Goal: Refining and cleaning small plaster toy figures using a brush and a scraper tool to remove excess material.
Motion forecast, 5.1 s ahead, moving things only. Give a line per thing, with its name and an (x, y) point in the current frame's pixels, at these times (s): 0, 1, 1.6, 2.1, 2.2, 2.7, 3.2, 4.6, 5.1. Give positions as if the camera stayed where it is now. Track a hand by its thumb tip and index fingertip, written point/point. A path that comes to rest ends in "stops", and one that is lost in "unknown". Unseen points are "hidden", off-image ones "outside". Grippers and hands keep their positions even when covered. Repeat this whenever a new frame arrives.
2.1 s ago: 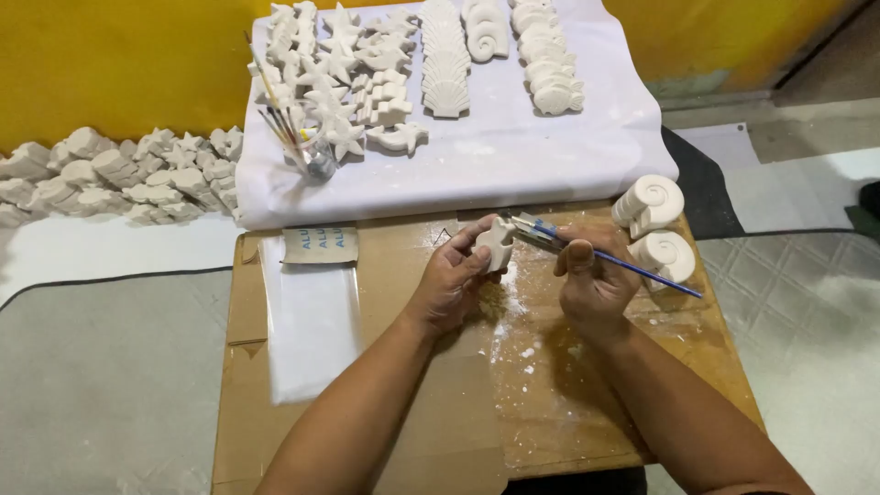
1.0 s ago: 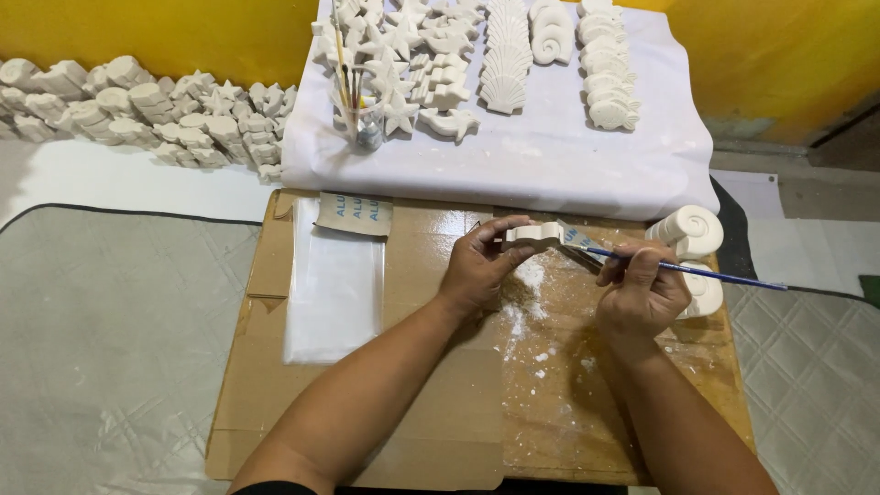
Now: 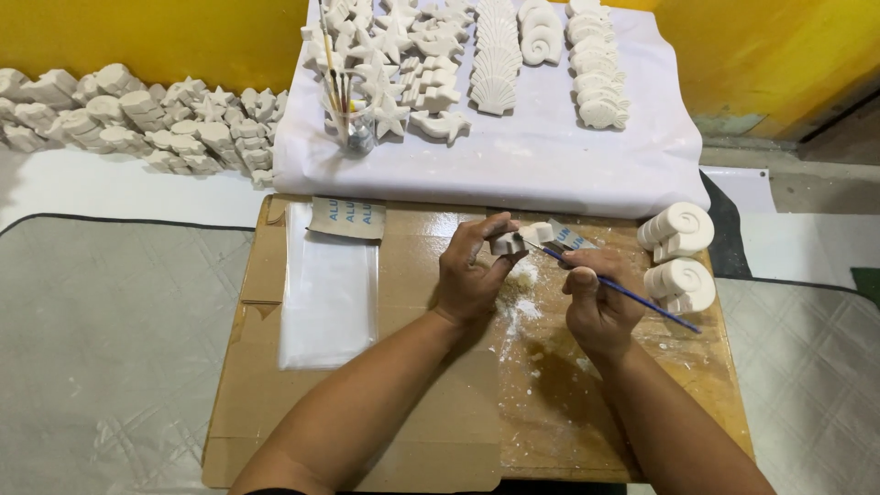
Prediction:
white plaster fish figure: (521, 239) (523, 242) (522, 242) (493, 235) (482, 243) (488, 261) stops
blue-handled paintbrush: (610, 285) (613, 285) (643, 273) (638, 269) (630, 276) (587, 272) (586, 277) (599, 276) (591, 276)
left hand: (521, 250)/(504, 219) (522, 254)/(510, 230) (526, 256)/(510, 231) (472, 212)/(480, 200) (468, 212)/(480, 202) (458, 210)/(516, 217) (472, 212)/(528, 225) stops
right hand: (583, 269)/(567, 262) (587, 273)/(568, 272) (616, 263)/(586, 263) (617, 258)/(589, 255) (611, 265)/(584, 258) (559, 263)/(549, 263) (559, 269)/(548, 270) (571, 265)/(555, 273) (563, 268)/(548, 271)

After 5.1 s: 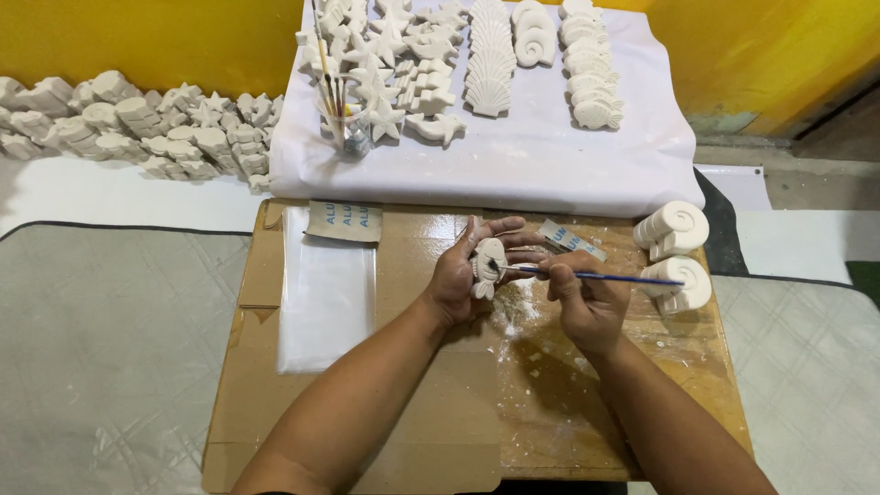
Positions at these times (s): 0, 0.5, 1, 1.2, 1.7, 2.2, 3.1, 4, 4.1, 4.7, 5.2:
left hand: (470, 213)/(524, 220) (470, 214)/(523, 220) (468, 212)/(520, 218) (468, 211)/(521, 219) (469, 213)/(522, 219) (468, 214)/(523, 220) (469, 214)/(521, 220) (485, 229)/(513, 214) stops
right hand: (559, 267)/(544, 271) (552, 271)/(539, 278) (561, 264)/(546, 277) (561, 268)/(542, 277) (564, 264)/(546, 269) (567, 262)/(550, 267) (553, 273)/(537, 282) (546, 274)/(531, 284) (555, 276)/(538, 280) (546, 273)/(533, 281) (556, 274)/(541, 265)

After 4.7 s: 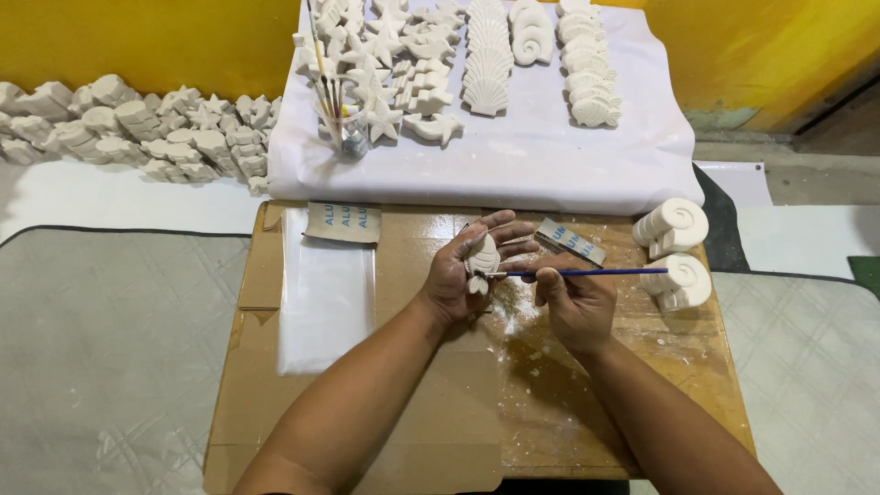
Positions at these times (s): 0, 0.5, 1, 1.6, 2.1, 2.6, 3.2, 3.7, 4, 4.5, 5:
white plaster fish figure: (481, 261) (479, 260) (484, 262) (521, 244) (476, 229) (471, 232) (484, 242) stops
blue-handled paintbrush: (572, 272) (574, 276) (513, 255) (546, 244) (552, 254) (570, 282) (563, 281) (572, 271) (558, 281) (564, 276) (564, 275)
left hand: (483, 227)/(511, 211) (478, 226)/(506, 210) (440, 213)/(502, 198) (507, 234)/(516, 220) (457, 216)/(493, 207) (452, 211)/(506, 211) (469, 219)/(519, 223) (467, 219)/(517, 222) (467, 217)/(517, 222) (473, 221)/(524, 226) (473, 221)/(525, 226)
right hand: (543, 272)/(531, 280) (552, 272)/(538, 264) (478, 307)/(513, 231) (516, 268)/(542, 221) (511, 278)/(544, 232) (551, 279)/(531, 259) (539, 273)/(525, 275) (558, 260)/(541, 256) (533, 274)/(520, 273) (546, 269)/(531, 255) (549, 264)/(535, 254)

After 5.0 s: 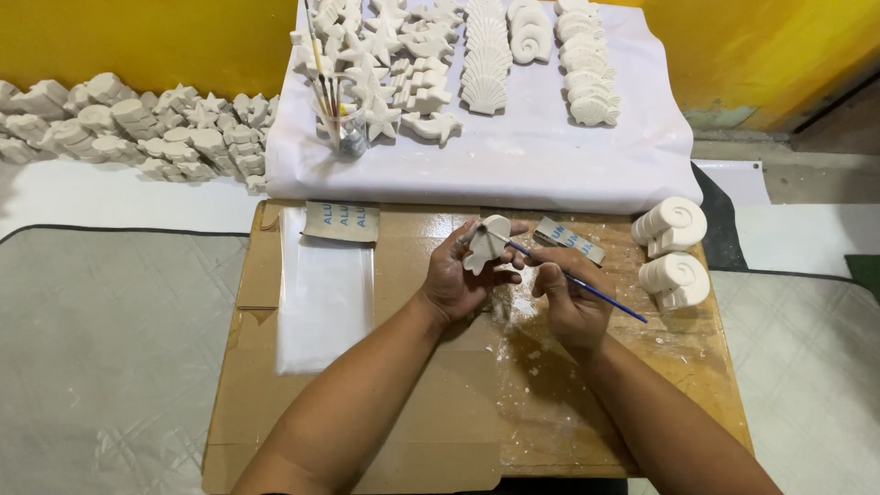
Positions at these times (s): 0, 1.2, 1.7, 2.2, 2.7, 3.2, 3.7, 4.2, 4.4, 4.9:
right hand: (548, 263)/(534, 253) (541, 273)/(526, 271) (555, 262)/(537, 262) (567, 261)/(549, 255) (553, 263)/(539, 261) (550, 266)/(537, 265) (534, 275)/(522, 276) (535, 274)/(518, 274) (538, 273)/(520, 275) (539, 274)/(521, 282)

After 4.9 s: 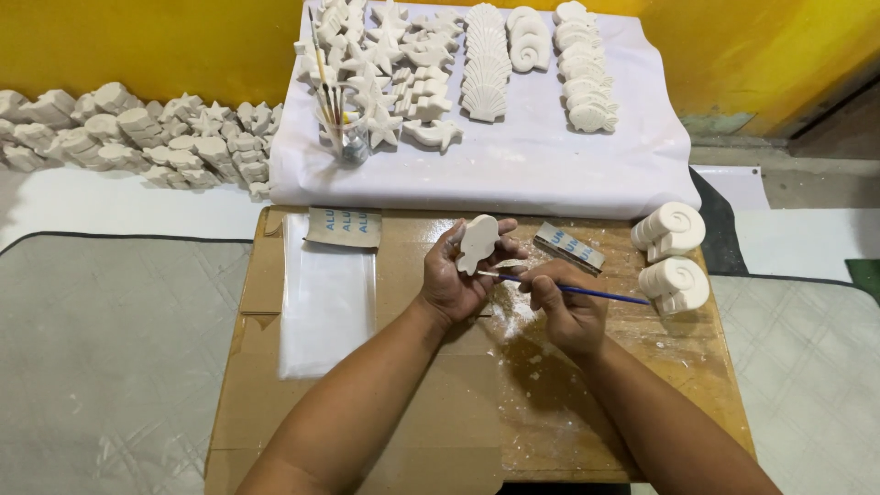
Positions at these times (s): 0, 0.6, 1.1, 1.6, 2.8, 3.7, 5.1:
white plaster fish figure: (477, 243) (481, 246) (486, 248) (484, 246) (478, 247) (480, 249) (487, 258)
blue-handled paintbrush: (557, 286) (553, 286) (559, 279) (568, 286) (572, 286) (594, 271) (607, 268)
left hand: (460, 222)/(512, 222) (465, 225)/(516, 225) (470, 227)/(523, 228) (468, 225)/(523, 225) (462, 226)/(516, 224) (463, 229)/(519, 229) (473, 239)/(527, 239)
right hand: (539, 278)/(521, 286) (533, 276)/(519, 270) (546, 272)/(532, 258) (545, 273)/(530, 275) (561, 269)/(542, 272) (591, 257)/(557, 265) (613, 253)/(578, 266)

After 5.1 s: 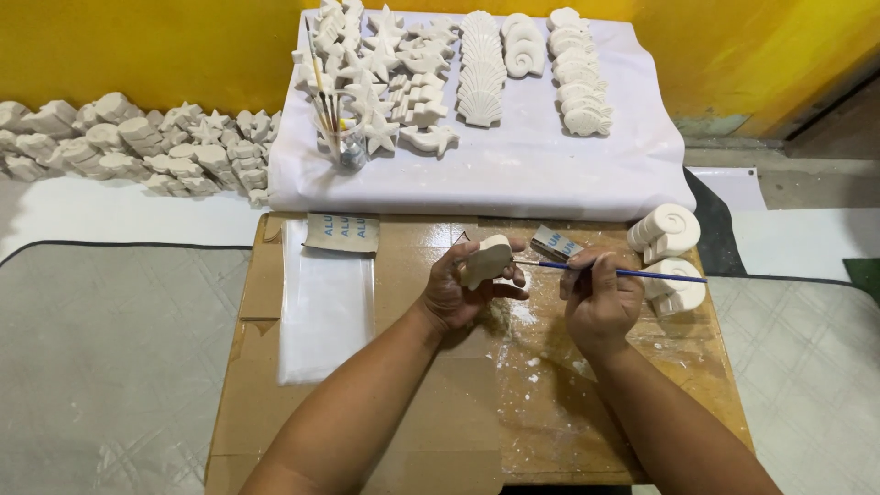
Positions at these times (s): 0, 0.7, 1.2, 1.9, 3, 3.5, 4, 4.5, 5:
white plaster fish figure: (484, 261) (504, 256) (503, 248) (501, 245) (488, 230) (462, 237) (470, 242) (495, 250) (497, 249)
blue-handled paintbrush: (602, 269) (610, 273) (611, 268) (618, 270) (612, 269) (548, 279) (545, 277) (538, 273) (538, 273)
left hand: (470, 243)/(523, 242) (522, 271)/(515, 229) (523, 269)/(494, 223) (520, 261)/(491, 219) (465, 229)/(484, 217) (443, 224)/(480, 221) (456, 224)/(489, 227) (469, 229)/(519, 222) (476, 226)/(514, 212)
right hand: (608, 255)/(573, 268) (606, 259)/(578, 271) (612, 249)/(577, 260) (620, 254)/(583, 259) (608, 252)/(574, 257) (526, 261)/(540, 291) (533, 263)/(549, 277) (502, 277)/(495, 259) (507, 267)/(501, 252)

